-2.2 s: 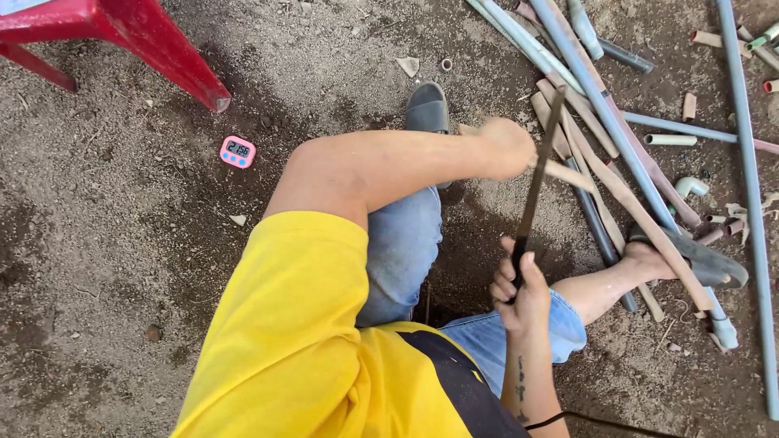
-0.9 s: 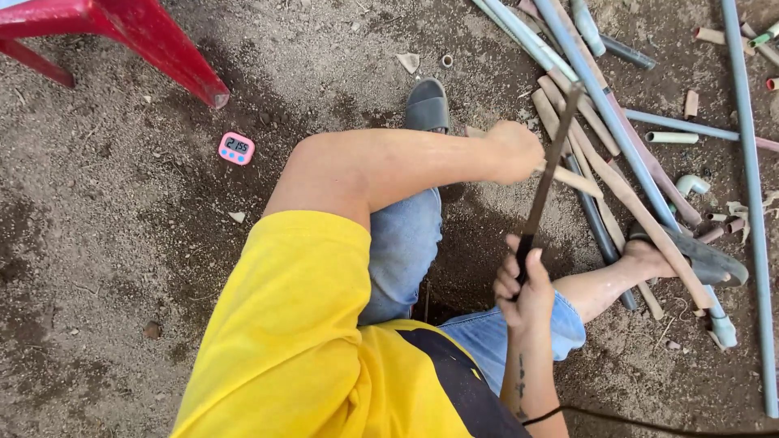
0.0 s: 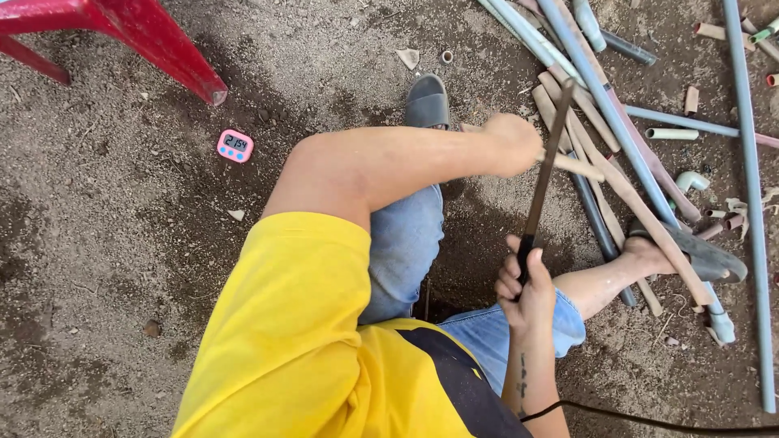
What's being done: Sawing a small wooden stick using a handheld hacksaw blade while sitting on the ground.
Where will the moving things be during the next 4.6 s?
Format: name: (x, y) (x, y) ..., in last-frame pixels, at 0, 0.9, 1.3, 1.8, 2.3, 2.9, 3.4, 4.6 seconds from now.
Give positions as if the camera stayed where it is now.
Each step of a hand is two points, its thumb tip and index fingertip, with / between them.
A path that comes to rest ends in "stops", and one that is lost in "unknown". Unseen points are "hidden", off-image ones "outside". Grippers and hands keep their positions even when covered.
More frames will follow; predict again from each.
short flat beige stick: (539, 155) (533, 162) (529, 159) (540, 163) (533, 154) (517, 144) (506, 127) (501, 120)
hacksaw with black handle: (542, 189) (537, 189) (534, 184) (545, 180) (530, 205) (491, 229) (509, 243) (505, 179)
left hand: (523, 155)/(513, 157) (517, 157)/(507, 160) (513, 156)/(503, 160) (523, 158)/(512, 163) (516, 156)/(506, 158) (503, 151)/(489, 149) (497, 137)/(483, 129) (488, 128)/(478, 119)
right hand: (541, 248)/(512, 237) (537, 246)/(509, 237) (530, 242)/(504, 232) (541, 242)/(514, 232) (524, 246)/(498, 237) (483, 273)/(461, 263) (465, 312)/(463, 294) (486, 261)/(508, 224)

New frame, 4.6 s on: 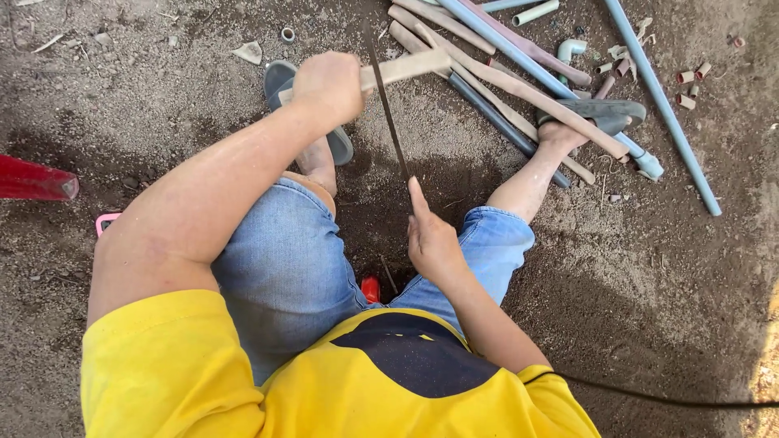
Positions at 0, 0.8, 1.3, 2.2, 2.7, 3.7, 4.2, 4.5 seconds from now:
short flat beige stick: (369, 77) (398, 96) (389, 110) (392, 117) (389, 107) (392, 78) (385, 88) (379, 91)
hacksaw with black handle: (394, 136) (411, 104) (399, 109) (403, 112) (401, 110) (405, 99) (418, 76) (392, 61)
left hand: (359, 90)/(346, 85) (378, 101)/(375, 100) (374, 121)/(365, 121) (381, 127)/(369, 124) (380, 113)/(361, 123) (369, 93)/(366, 90) (361, 97)/(355, 96) (356, 100)/(353, 99)
right hand: (414, 222)/(417, 179) (422, 189)/(429, 142) (414, 201)/(420, 155) (417, 204)/(425, 161) (421, 201)/(422, 159) (426, 184)/(428, 138) (427, 173)/(435, 123) (409, 154)/(412, 101)

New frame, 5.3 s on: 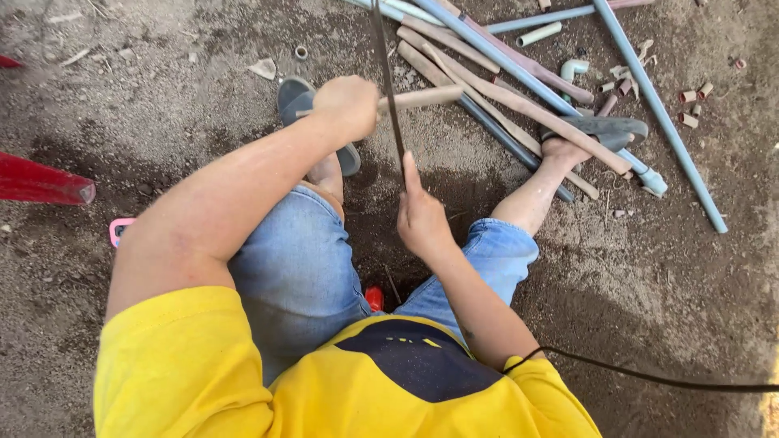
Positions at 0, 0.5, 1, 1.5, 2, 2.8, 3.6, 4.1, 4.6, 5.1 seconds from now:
short flat beige stick: (383, 105) (395, 119) (391, 100) (405, 122) (401, 120) (387, 105) (418, 105) (408, 94) (381, 86) (389, 96)
hacksaw with black handle: (392, 107) (403, 107) (403, 110) (416, 110) (411, 117) (402, 130) (423, 115) (418, 127) (401, 142) (410, 147)
left hand: (371, 122)/(362, 116) (380, 125)/(372, 128) (378, 114)/(368, 116) (390, 139)/(383, 137) (391, 136)/(378, 137) (377, 118)/(367, 119) (410, 117)/(395, 118) (399, 106)/(387, 109) (376, 100)/(363, 102) (379, 110)/(365, 111)
right hand: (406, 199)/(414, 155) (415, 192)/(421, 147) (416, 199)/(420, 153) (426, 190)/(429, 144) (426, 193)/(429, 151) (418, 216)/(416, 171) (433, 201)/(438, 157) (428, 204)/(433, 160) (416, 221)/(418, 178) (420, 221)/(423, 177)

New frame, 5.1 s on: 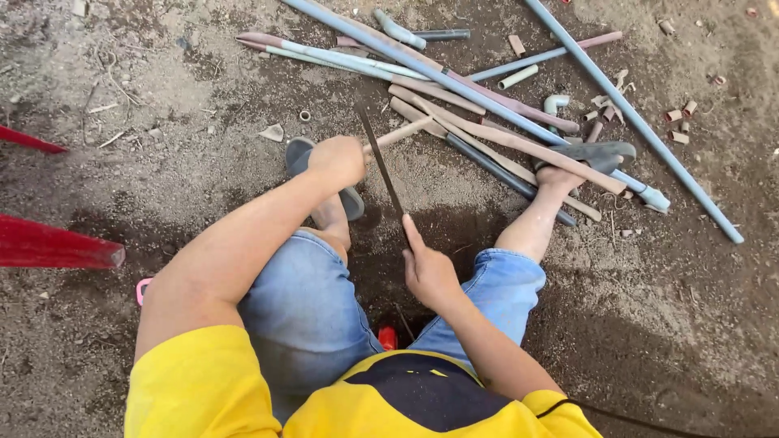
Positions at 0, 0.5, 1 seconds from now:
hacksaw with black handle: (391, 189) (390, 172) (394, 177)
right hand: (409, 256)/(406, 214) (413, 237)/(409, 196) (415, 241)/(410, 200)

